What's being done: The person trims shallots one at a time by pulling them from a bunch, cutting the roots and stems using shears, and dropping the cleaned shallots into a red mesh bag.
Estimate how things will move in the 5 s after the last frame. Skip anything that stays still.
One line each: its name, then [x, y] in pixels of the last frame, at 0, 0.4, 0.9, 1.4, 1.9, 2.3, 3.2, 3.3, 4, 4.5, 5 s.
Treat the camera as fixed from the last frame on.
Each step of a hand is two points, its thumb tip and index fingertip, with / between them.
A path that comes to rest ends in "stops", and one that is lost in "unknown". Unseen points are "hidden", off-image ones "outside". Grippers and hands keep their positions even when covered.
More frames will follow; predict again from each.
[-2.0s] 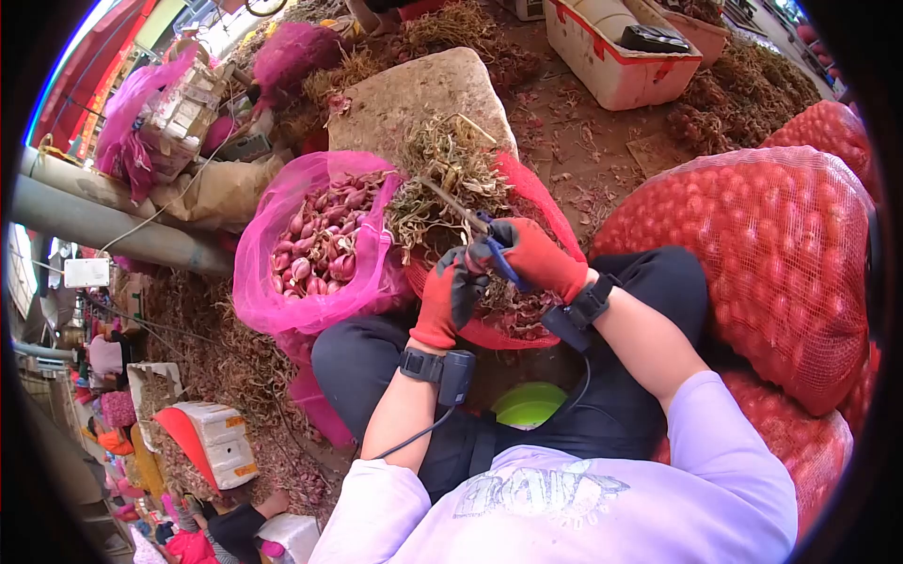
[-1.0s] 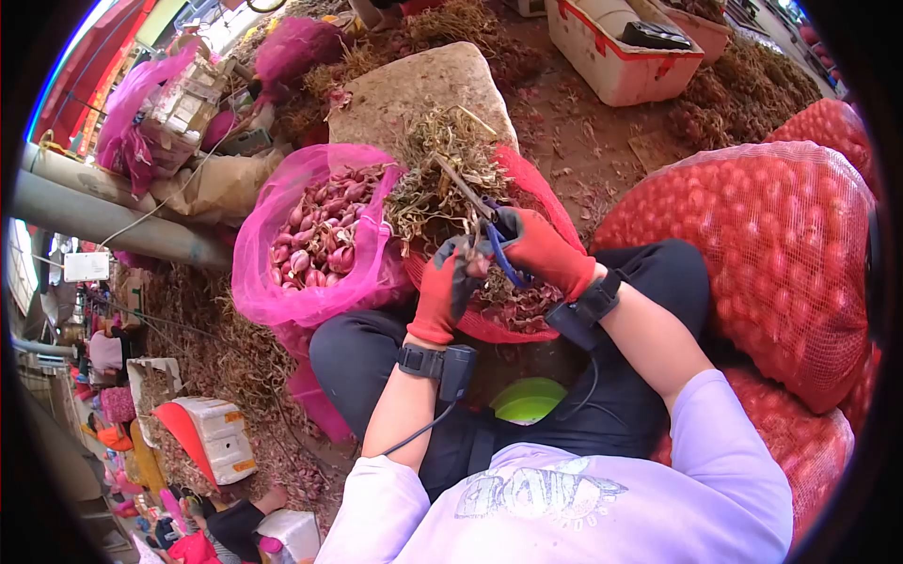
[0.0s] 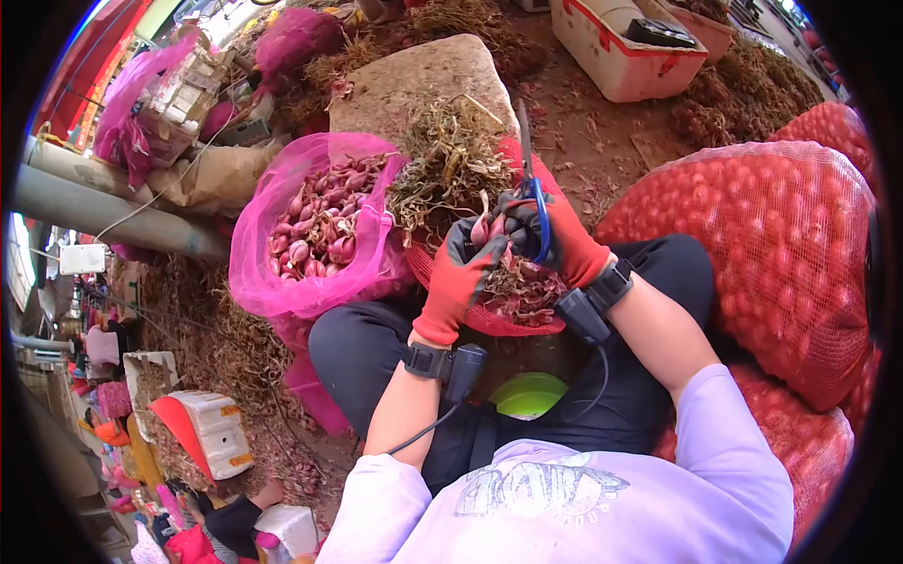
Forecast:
blue-handled shears: [532, 185] [513, 184] [498, 208] [505, 202] [503, 231] [502, 225] [542, 172] [537, 172] [513, 213] [498, 250] [510, 194]
small shallot cluster with dry stem: [487, 228] [484, 235] [467, 238] [500, 274] [394, 228] [408, 229] [469, 243] [467, 242] [493, 274] [460, 264] [496, 248]
left hand: [494, 232]/[497, 221] [461, 233]/[478, 232] [453, 232]/[473, 230] [493, 280]/[498, 262] [399, 228]/[389, 220] [412, 226]/[408, 220] [449, 228]/[469, 239] [448, 228]/[464, 241] [507, 293]/[498, 267] [464, 268]/[453, 256] [485, 235]/[494, 231]
right hand: [512, 200]/[500, 203] [510, 205]/[515, 202] [481, 234]/[477, 230] [511, 228]/[511, 206] [500, 264]/[521, 241] [497, 244]/[518, 240] [528, 197]/[519, 194] [524, 200]/[514, 198] [534, 227]/[533, 221] [523, 258]/[524, 248] [506, 225]/[503, 212]

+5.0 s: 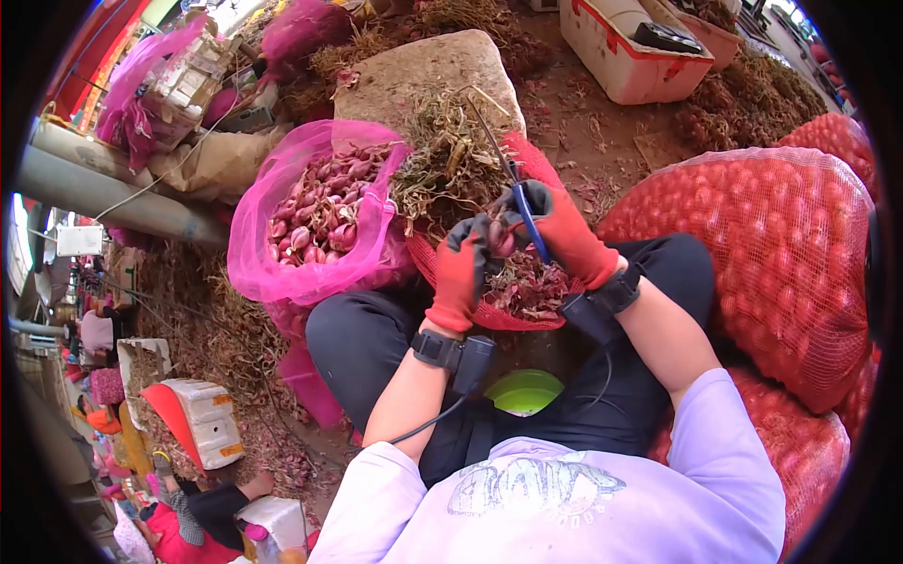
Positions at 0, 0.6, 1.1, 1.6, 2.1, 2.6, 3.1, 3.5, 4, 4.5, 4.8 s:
blue-handled shears: [515, 185] [506, 194] [537, 166] [511, 196] [510, 198] [533, 178] [518, 204] [519, 223] [508, 226] [548, 228] [531, 236]
small shallot cluster with dry stem: [499, 238] [495, 229] [505, 228] [506, 240] [485, 232] [496, 228] [429, 209] [445, 212] [447, 228] [463, 212] [438, 209]
left hand: [489, 225]/[498, 221] [492, 241]/[490, 216] [499, 234]/[507, 224] [482, 233]/[500, 222] [491, 245]/[492, 223] [478, 218]/[492, 209] [407, 209]/[428, 199] [432, 209]/[437, 202] [454, 223]/[457, 208] [459, 228]/[456, 197] [440, 225]/[440, 193]
right hand: [511, 216]/[507, 202] [500, 226]/[501, 213] [525, 202]/[520, 195] [501, 228]/[500, 209] [503, 229]/[503, 215] [518, 204]/[512, 202] [516, 233]/[535, 201] [517, 241]/[538, 230] [508, 258]/[526, 216] [537, 260]/[565, 236] [525, 270]/[553, 243]

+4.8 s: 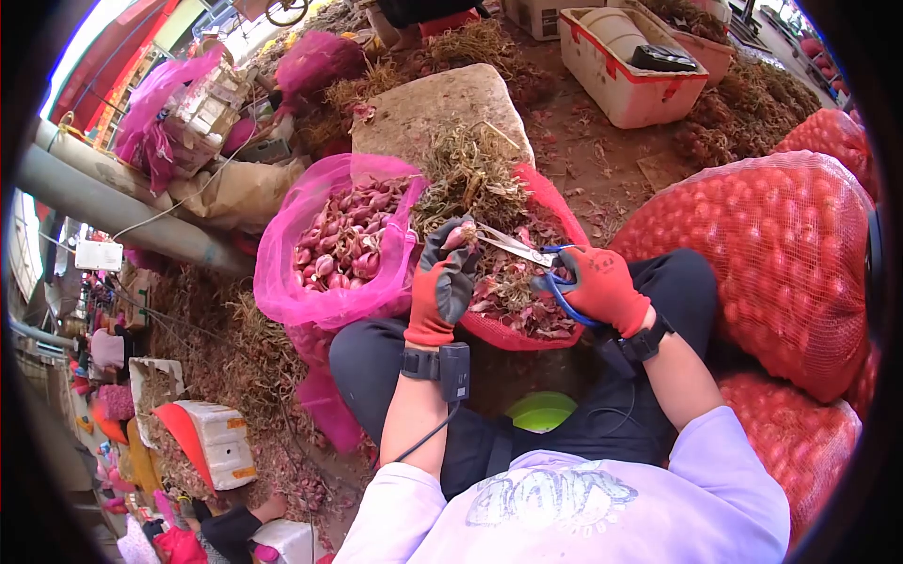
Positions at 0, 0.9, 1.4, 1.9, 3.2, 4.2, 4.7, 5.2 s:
blue-handled shears: [543, 259] [547, 260] [554, 243] [545, 230] [543, 257] [562, 228] [526, 247] [560, 229]
small shallot cluster with dry stem: [459, 237] [457, 237] [483, 244] [519, 261] [469, 241] [531, 263] [521, 268] [533, 264]
left hand: [461, 251]/[459, 222] [461, 248]/[456, 224] [464, 238]/[479, 233] [511, 256]/[516, 243] [447, 244]/[460, 232] [525, 269]/[529, 256] [518, 270]/[527, 264] [531, 265]/[533, 252]
right hand: [539, 290]/[564, 265] [538, 284]/[562, 275] [538, 267]/[552, 260] [536, 248]/[547, 235] [536, 277]/[559, 268] [550, 254]/[536, 243] [526, 278]/[521, 256] [550, 250]/[543, 243]

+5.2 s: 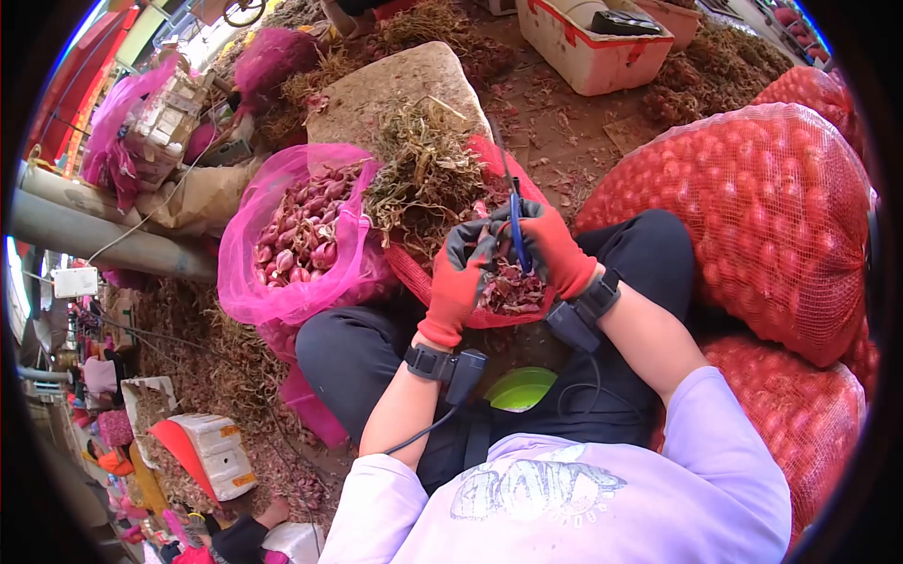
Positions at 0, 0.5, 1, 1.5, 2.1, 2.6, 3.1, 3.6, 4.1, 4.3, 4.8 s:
blue-handled shears: [514, 197] [486, 199] [492, 204] [523, 184] [542, 170] [545, 159] [564, 144] [521, 177] [502, 195] [512, 179] [495, 194]
small shallot cluster with dry stem: [488, 237] [467, 234] [462, 232] [450, 236] hidden hidden hidden hidden hidden hidden hidden
bunch of shallots with dried stalks: [422, 171] [422, 171] [422, 171] [422, 171] [422, 171] [437, 147] [385, 142] [457, 205] [466, 199] [453, 200] [448, 198]
left hand: [486, 238]/[488, 225] [457, 234]/[465, 217] [463, 237]/[462, 224] [437, 230]/[461, 213] [367, 224]/[373, 213] [432, 182]/[398, 137] [343, 154]/[349, 137] [409, 205]/[409, 201] [442, 209]/[416, 177] [435, 220]/[404, 177] [377, 197]/[381, 187]
right hand: [504, 221]/[497, 214] [488, 236]/[483, 214] [482, 229]/[486, 222] [509, 202]/[505, 195] [524, 187]/[518, 185] [533, 176]/[532, 175] [547, 159]/[543, 164] [517, 192]/[519, 194] [502, 210]/[515, 210] [505, 198]/[522, 201] [487, 219]/[505, 217]

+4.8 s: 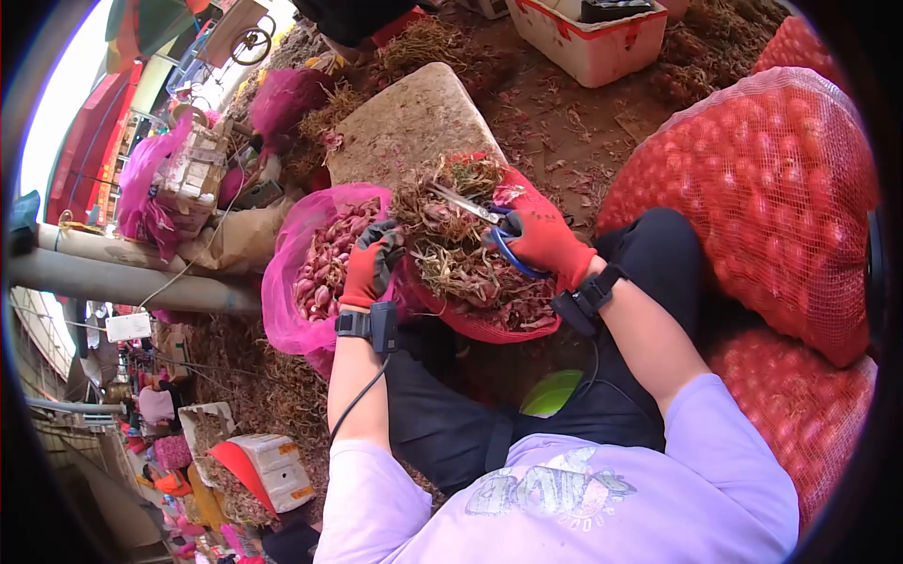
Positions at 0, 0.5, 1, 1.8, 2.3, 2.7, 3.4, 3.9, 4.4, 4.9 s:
blue-handled shears: [495, 220] [453, 230] [427, 253] [492, 239] [487, 223] [504, 204] [495, 217] [496, 227] [493, 237] [486, 233]
bunch of shallots with dried stalks: [451, 230] [440, 227] [415, 232] [422, 214] stops
purple shallot: [391, 240] [378, 249] [374, 251] [475, 259] [471, 256] [471, 257] [466, 241] [470, 248] [443, 243] [467, 256]
left hand: [391, 235]/[394, 223] [383, 243]/[380, 233] [372, 246]/[376, 235] [460, 249]/[476, 248] [464, 253]/[476, 245] [456, 248]/[469, 234] [453, 243]/[456, 224] [467, 250]/[473, 239] [429, 247]/[431, 230] [454, 249]/[473, 238]
right hand: [488, 246]/[510, 239] [452, 240]/[468, 255] [425, 256]/[445, 283] [486, 267]/[488, 258] [482, 256]/[487, 255] [502, 219]/[511, 213] [484, 242]/[486, 241] [482, 251]/[482, 237] [490, 263]/[509, 230] [475, 255]/[472, 241]

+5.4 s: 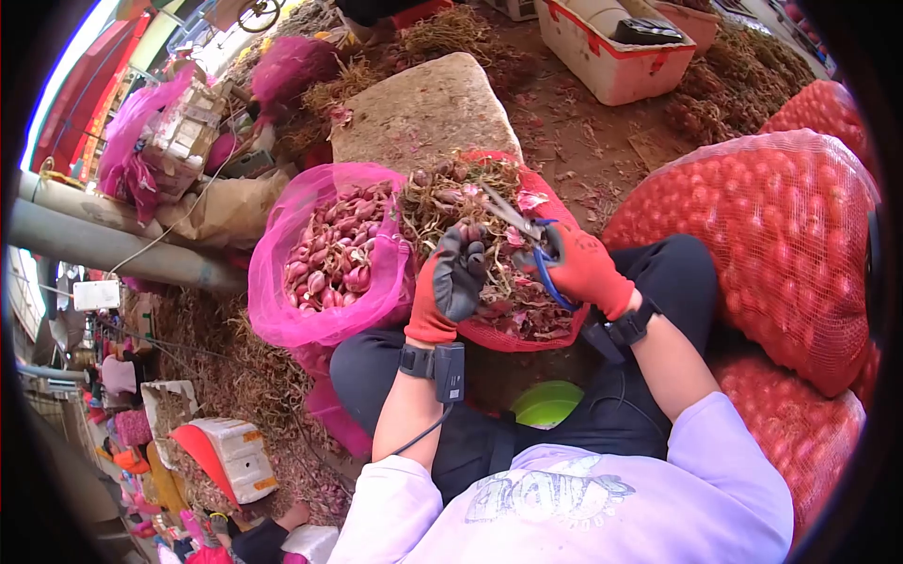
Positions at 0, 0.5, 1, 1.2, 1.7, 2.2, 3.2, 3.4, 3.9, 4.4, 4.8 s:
blue-handled shears: [535, 234] [527, 252] [532, 227] [541, 217] [544, 219] [513, 247] [551, 209] [533, 229] [546, 216] [534, 228] [536, 227]
purple shallot: [471, 233] [465, 251] [496, 240] [509, 243] [507, 247] [515, 274] [514, 244] [511, 254] [490, 237] [513, 246] [514, 249]
left hand: [453, 231]/[466, 229] [468, 243]/[474, 232] [480, 244]/[489, 229] [503, 248]/[507, 234] [510, 256]/[511, 230] [523, 284]/[521, 254] [509, 254]/[516, 241] [512, 266]/[514, 248] [488, 245]/[490, 235] [498, 252]/[508, 241] [511, 261]/[514, 238]
right hand: [523, 265]/[536, 234] [533, 270]/[545, 251] [521, 249]/[513, 241] [525, 243]/[512, 247] [530, 250]/[522, 254] [516, 263]/[517, 249] [533, 237]/[525, 236] [521, 250]/[520, 242] [533, 240]/[529, 235] [523, 254]/[520, 244] [524, 247]/[524, 241]

